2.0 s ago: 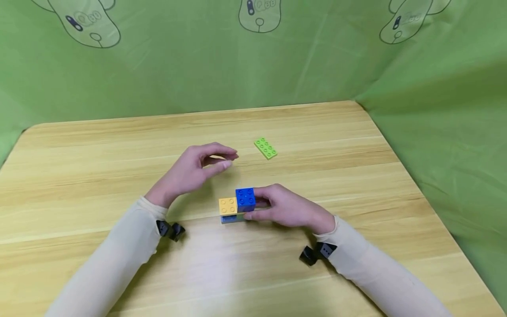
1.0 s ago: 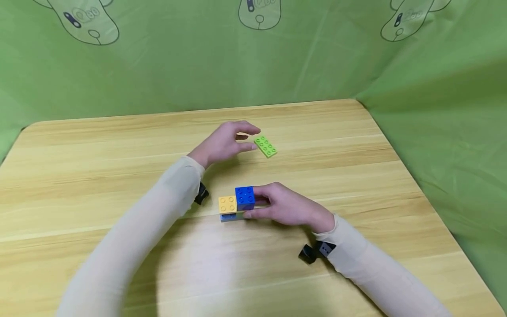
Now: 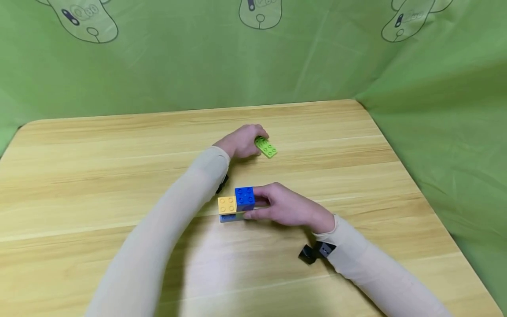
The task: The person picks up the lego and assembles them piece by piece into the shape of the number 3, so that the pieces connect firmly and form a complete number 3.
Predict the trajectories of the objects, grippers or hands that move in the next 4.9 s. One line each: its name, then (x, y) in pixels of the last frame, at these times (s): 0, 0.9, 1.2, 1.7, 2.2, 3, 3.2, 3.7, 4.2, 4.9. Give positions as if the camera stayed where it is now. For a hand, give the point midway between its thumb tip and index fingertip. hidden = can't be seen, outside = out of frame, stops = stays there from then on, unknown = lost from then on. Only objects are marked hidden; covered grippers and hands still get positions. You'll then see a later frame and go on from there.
lime green lego plate: (265, 147) (257, 144) (248, 142) (232, 143) (223, 146) (216, 153) (215, 155) (209, 158) (207, 161) (202, 164)
left hand: (277, 146) (267, 144) (258, 144) (243, 144) (233, 148) (226, 154) (225, 157) (218, 159) (216, 162) (209, 166)

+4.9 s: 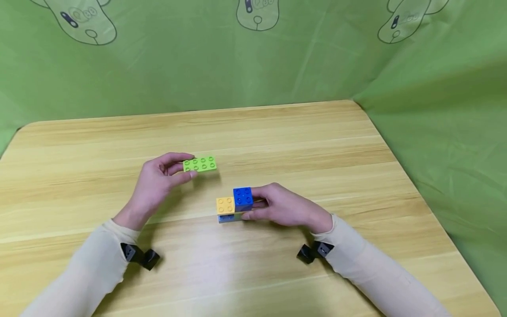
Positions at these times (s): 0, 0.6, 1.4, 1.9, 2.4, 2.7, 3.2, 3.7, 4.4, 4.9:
lime green lego plate: (200, 165) (200, 169) (210, 178) (220, 185) (233, 193) stops
left hand: (207, 167) (208, 170) (216, 180) (226, 188) (241, 195) stops
right hand: (253, 211) (253, 211) (253, 212) (252, 210) (251, 209) (251, 210) (251, 210) (256, 194) stops

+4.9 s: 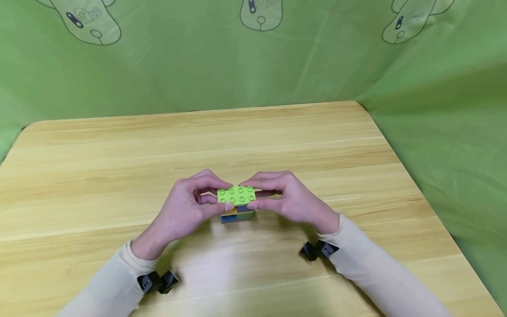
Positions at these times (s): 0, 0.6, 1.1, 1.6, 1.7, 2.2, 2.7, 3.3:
lime green lego plate: (237, 195) (236, 196) (237, 193) (231, 169) (231, 166) (229, 154) (225, 151) (224, 155)
blue, green and yellow lego stack: (237, 212) (237, 212) (236, 212) (233, 203) (233, 201) (232, 188) (229, 181) (228, 180)
left hand: (244, 198) (240, 201) (237, 208) (233, 194) (233, 190) (232, 178) (230, 172) (229, 173)
right hand: (256, 196) (256, 197) (256, 192) (256, 168) (256, 165) (255, 153) (251, 150) (248, 153)

